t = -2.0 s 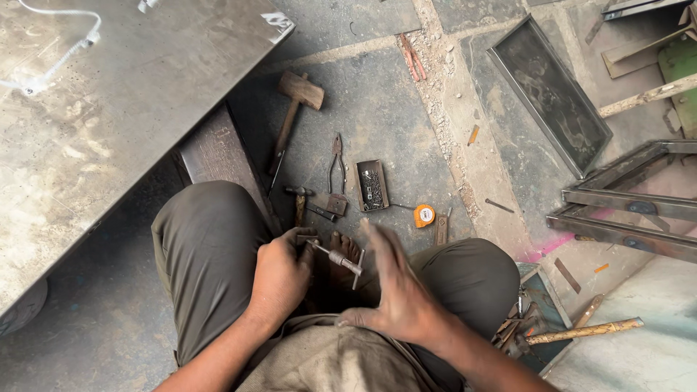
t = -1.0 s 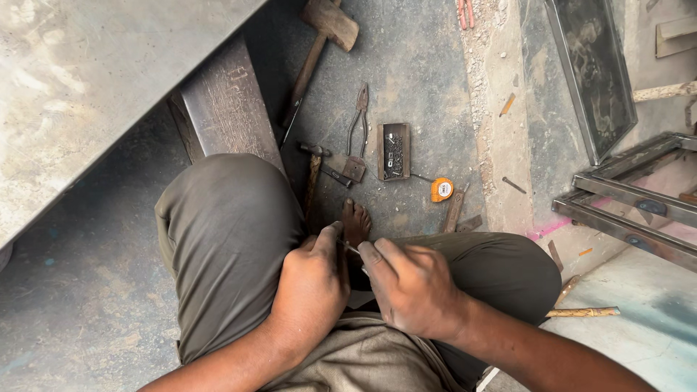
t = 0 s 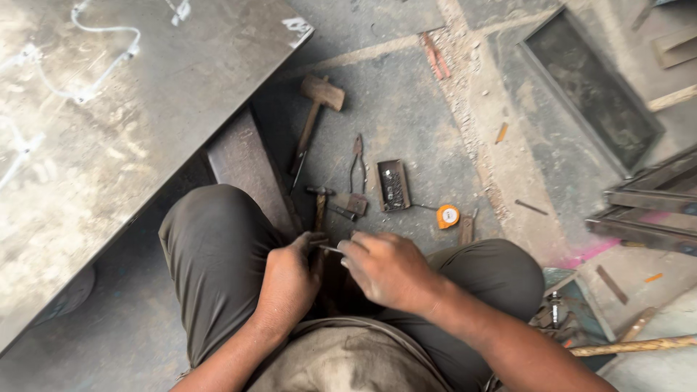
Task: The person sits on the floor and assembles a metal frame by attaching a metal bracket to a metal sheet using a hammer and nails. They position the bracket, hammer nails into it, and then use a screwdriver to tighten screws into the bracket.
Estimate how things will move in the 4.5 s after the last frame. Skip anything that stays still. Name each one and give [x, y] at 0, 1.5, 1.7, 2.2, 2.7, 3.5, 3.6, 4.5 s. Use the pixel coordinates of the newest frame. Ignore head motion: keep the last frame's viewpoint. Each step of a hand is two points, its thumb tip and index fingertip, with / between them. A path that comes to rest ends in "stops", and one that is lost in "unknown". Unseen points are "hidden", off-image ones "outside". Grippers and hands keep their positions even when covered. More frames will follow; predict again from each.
T-handle tap wrench: [342, 252] [362, 223] stops
small slotted metal plate: [317, 243] [282, 262] [283, 262] [277, 258] stops
ball-peen hammer with yellow handle: [319, 212] [319, 212] [319, 212] [319, 212] [319, 212] [324, 218] [323, 219] [337, 238]
thin steel punch: [296, 174] [296, 174] [296, 174] [296, 174] [288, 162] [251, 242] [257, 242] hidden
left hand: [323, 249]/[321, 234] [274, 260]/[251, 246] [268, 253]/[249, 244] [240, 236]/[229, 233] [250, 209]/[241, 207] [266, 243]/[260, 243] [266, 244]/[261, 242] [276, 246]/[277, 230]
right hand: [346, 265]/[342, 247] [327, 230]/[335, 217] [318, 218]/[314, 213] [305, 171]/[307, 180] [290, 189]/[290, 187] [324, 243]/[330, 235] [321, 243]/[327, 235] [366, 239]/[341, 214]

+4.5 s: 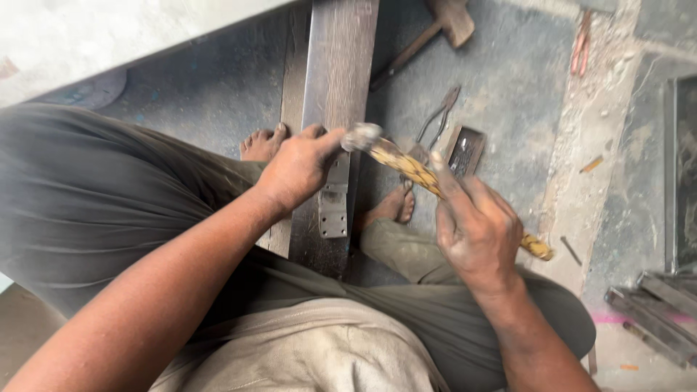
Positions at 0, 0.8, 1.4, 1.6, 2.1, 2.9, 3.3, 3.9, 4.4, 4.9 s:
small slotted metal plate: [339, 172] [339, 172] [339, 172] [339, 172] [339, 172] [339, 172] [316, 122] [316, 153] stops
ball-peen hammer with yellow handle: [425, 177] [621, 276] [479, 202] [419, 183] [416, 181] [398, 175] [402, 173] [393, 185] [389, 189] [388, 189]
thin steel punch: hidden [343, 147] [343, 143] [342, 141] [318, 124] [263, 100] [311, 116] [308, 118] [306, 120] [291, 115]
left hand: [336, 154]/[347, 137] [330, 157]/[340, 141] [323, 156]/[341, 137] [327, 151]/[345, 132] [317, 145]/[326, 127] [289, 121]/[284, 126] [311, 152]/[304, 139] [309, 177]/[319, 162] [310, 144]/[311, 139] [308, 133]/[305, 134]
right hand: [450, 195]/[453, 153] [493, 216]/[496, 193] [454, 207]/[484, 170] [422, 206]/[427, 164] [415, 200]/[428, 164] [395, 195]/[406, 158] [397, 190]/[410, 158] [389, 203]/[398, 168] [390, 207]/[389, 169] [387, 207]/[389, 167]

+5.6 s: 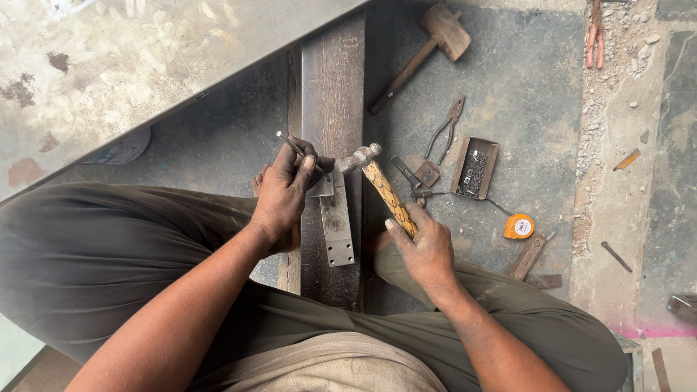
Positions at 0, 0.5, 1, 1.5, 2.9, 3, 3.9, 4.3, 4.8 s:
small slotted metal plate: [320, 183] [308, 171] [308, 171] [308, 171] [313, 177] [312, 178] [312, 179] [307, 151] [353, 130]
ball-peen hammer with yellow handle: [396, 207] [413, 208] [422, 239] [401, 220] [385, 224] [384, 220] [389, 203] [391, 233] [384, 248]
thin steel punch: [298, 150] [332, 176] [338, 185] [328, 177] [292, 151] [292, 149] [291, 152] [281, 126] hidden
left hand: [312, 159]/[318, 159] [334, 184]/[334, 175] [328, 190]/[337, 175] [332, 185]/[335, 167] [315, 172]/[294, 169] [315, 177]/[298, 174] [313, 174]/[300, 180] [304, 149]/[297, 149] [359, 133]/[342, 119]
right hand: [389, 224]/[399, 212] [406, 220]/[416, 206] [448, 257]/[455, 233] [409, 236]/[406, 202] [393, 236]/[385, 203] [393, 236]/[390, 200] [396, 215]/[392, 180] [380, 223]/[389, 209] [399, 204]/[412, 179]

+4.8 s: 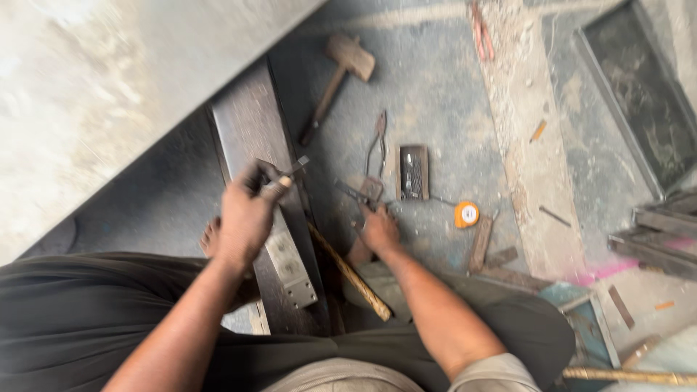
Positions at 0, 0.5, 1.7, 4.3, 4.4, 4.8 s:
small slotted metal plate: [281, 174] [316, 172] [374, 258] hidden hidden hidden
left hand: [288, 175]/[268, 166] [311, 171]/[296, 137] [315, 174]/[431, 220] [345, 219]/[350, 201] [343, 220]/[348, 203] [341, 228]/[347, 208]
right hand: [353, 223]/[360, 196] [367, 195]/[371, 194] [460, 288]/[482, 263] unknown

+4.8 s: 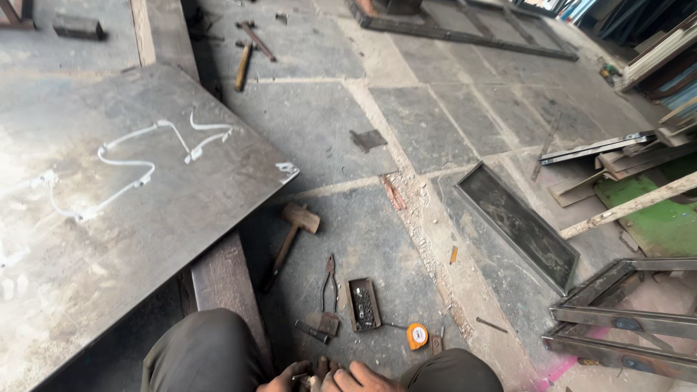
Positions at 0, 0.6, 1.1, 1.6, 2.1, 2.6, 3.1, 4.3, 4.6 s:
small slotted metal plate: hidden outside [304, 381] outside outside [309, 386] [309, 389] [352, 361] [376, 388]
left hand: [305, 368]/[309, 347] outside/[301, 362] [312, 384]/[316, 365] outside/[309, 369] outside/[300, 369] outside/[317, 377] outside/[311, 372] [366, 365]/[372, 337] outside/[388, 381]
right hand: [333, 390]/[325, 374] outside/[313, 386] outside/[337, 359] outside/[320, 380] outside outside/[340, 391] outside/[331, 386] [425, 390]/[421, 377] outside

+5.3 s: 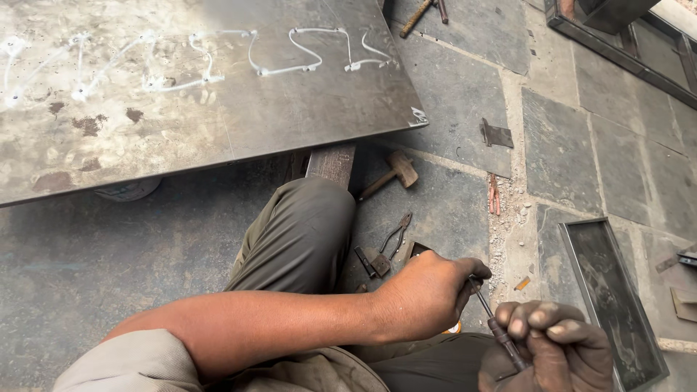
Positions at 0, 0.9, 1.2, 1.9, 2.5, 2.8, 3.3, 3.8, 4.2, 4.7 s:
T-handle tap wrench: [503, 336] [471, 369] [496, 346] [432, 365] [496, 268] [474, 256] [454, 209] [455, 208] [470, 208] [437, 217]
small slotted metal plate: [473, 279] hidden hidden [427, 333] [454, 238] [434, 234] [419, 187] [431, 177] [426, 186] [426, 188]
left hand: [472, 291]/[488, 276] [447, 345]/[455, 338] [468, 315]/[488, 285] [423, 341]/[447, 336] [461, 250]/[473, 241] [443, 243]/[452, 242] [429, 194]/[437, 190] [432, 178]/[447, 164] [434, 192]/[442, 182] [430, 188]/[441, 175]
right hand: [532, 337]/[549, 336] outside [535, 352]/[553, 355] outside [486, 304]/[510, 283] [479, 292]/[488, 275] [446, 221]/[467, 220] [478, 209]/[468, 210] [459, 225]/[489, 212] [459, 218]/[433, 238]

